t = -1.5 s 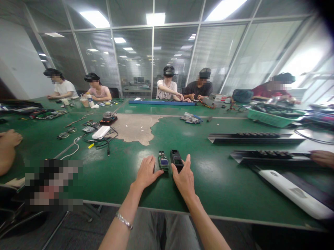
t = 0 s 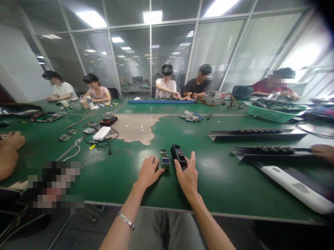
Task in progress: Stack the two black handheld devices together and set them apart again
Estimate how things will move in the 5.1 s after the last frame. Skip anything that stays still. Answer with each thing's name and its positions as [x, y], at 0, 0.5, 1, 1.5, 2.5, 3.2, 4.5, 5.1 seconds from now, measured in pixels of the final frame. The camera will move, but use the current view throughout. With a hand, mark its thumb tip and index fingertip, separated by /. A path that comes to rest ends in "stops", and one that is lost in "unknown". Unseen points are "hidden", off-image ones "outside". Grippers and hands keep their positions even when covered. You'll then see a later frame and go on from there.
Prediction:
black handheld device casing: [178, 156] [167, 153] [165, 155] [165, 159] [165, 159] [165, 159] [177, 158] [178, 159]
right hand: [177, 160]/[194, 151] [165, 157]/[181, 146] [163, 159]/[178, 148] [163, 162]/[178, 153] [161, 165]/[179, 155] [161, 163]/[176, 152] [175, 161]/[190, 152] [179, 164]/[194, 156]

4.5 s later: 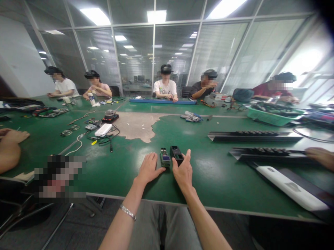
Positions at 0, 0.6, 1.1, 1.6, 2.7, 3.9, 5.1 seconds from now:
black handheld device casing: [177, 156] [177, 157] [177, 156] [177, 158] [167, 151] [165, 157] [165, 156]
right hand: [175, 158]/[190, 150] [178, 161]/[193, 154] [185, 159]/[193, 156] [174, 162]/[192, 155] [165, 154]/[181, 145] [162, 161]/[179, 152] [160, 160]/[172, 155]

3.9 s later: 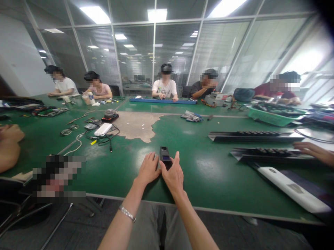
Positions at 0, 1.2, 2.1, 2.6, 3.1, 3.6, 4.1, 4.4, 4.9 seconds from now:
black handheld device casing: [165, 157] [165, 156] [172, 149] [178, 154] stops
right hand: [162, 162]/[179, 152] [160, 160]/[172, 155] [168, 153]/[177, 148] [176, 157]/[183, 153] [175, 161]/[184, 155] [189, 160]/[190, 155] [183, 160]/[191, 155] [179, 163]/[191, 154] [176, 164]/[190, 154]

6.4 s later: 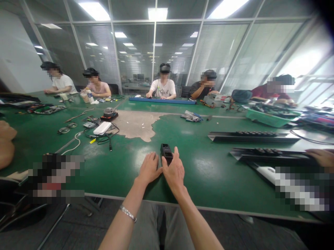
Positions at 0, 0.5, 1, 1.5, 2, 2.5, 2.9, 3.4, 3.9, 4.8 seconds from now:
black handheld device casing: [166, 153] [167, 156] [166, 156] [167, 157] [167, 156] [167, 156] [167, 155] [174, 151] [179, 156] [179, 157]
right hand: [165, 157]/[176, 147] [164, 160]/[177, 151] [169, 161]/[179, 153] [166, 163]/[179, 154] [164, 163]/[177, 153] [161, 159]/[177, 150] [163, 159]/[177, 150] [172, 155]/[187, 148] [176, 159]/[190, 151] [176, 162]/[190, 153]

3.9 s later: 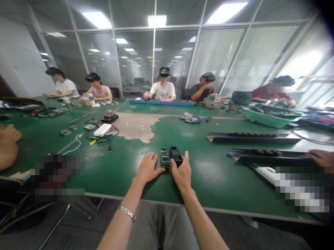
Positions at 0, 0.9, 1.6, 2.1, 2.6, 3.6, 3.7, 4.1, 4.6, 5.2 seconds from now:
black handheld device casing: [176, 156] [176, 157] [176, 157] [177, 157] [178, 155] [165, 153] [165, 154] stops
right hand: [173, 160]/[187, 152] [174, 162]/[187, 154] [179, 159]/[189, 153] [176, 165]/[188, 153] [177, 158]/[190, 153] [163, 157]/[176, 148] [163, 158]/[175, 148] [162, 161]/[176, 150] stops

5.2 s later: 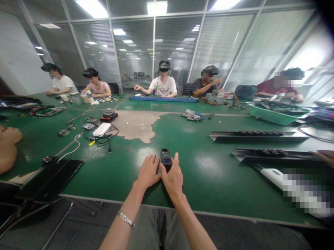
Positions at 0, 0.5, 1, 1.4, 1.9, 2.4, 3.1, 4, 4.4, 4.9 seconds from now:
black handheld device casing: [166, 158] [176, 151] [180, 158] [179, 159] [179, 158] [179, 158] [180, 160] [180, 157] [169, 155] [167, 158]
right hand: [164, 164]/[177, 154] [173, 157]/[191, 147] [178, 163]/[193, 154] [176, 163]/[190, 154] [180, 163]/[193, 156] [182, 162]/[192, 156] [178, 164]/[194, 156] [180, 162]/[196, 153] [167, 158]/[183, 148] [164, 160]/[179, 150]

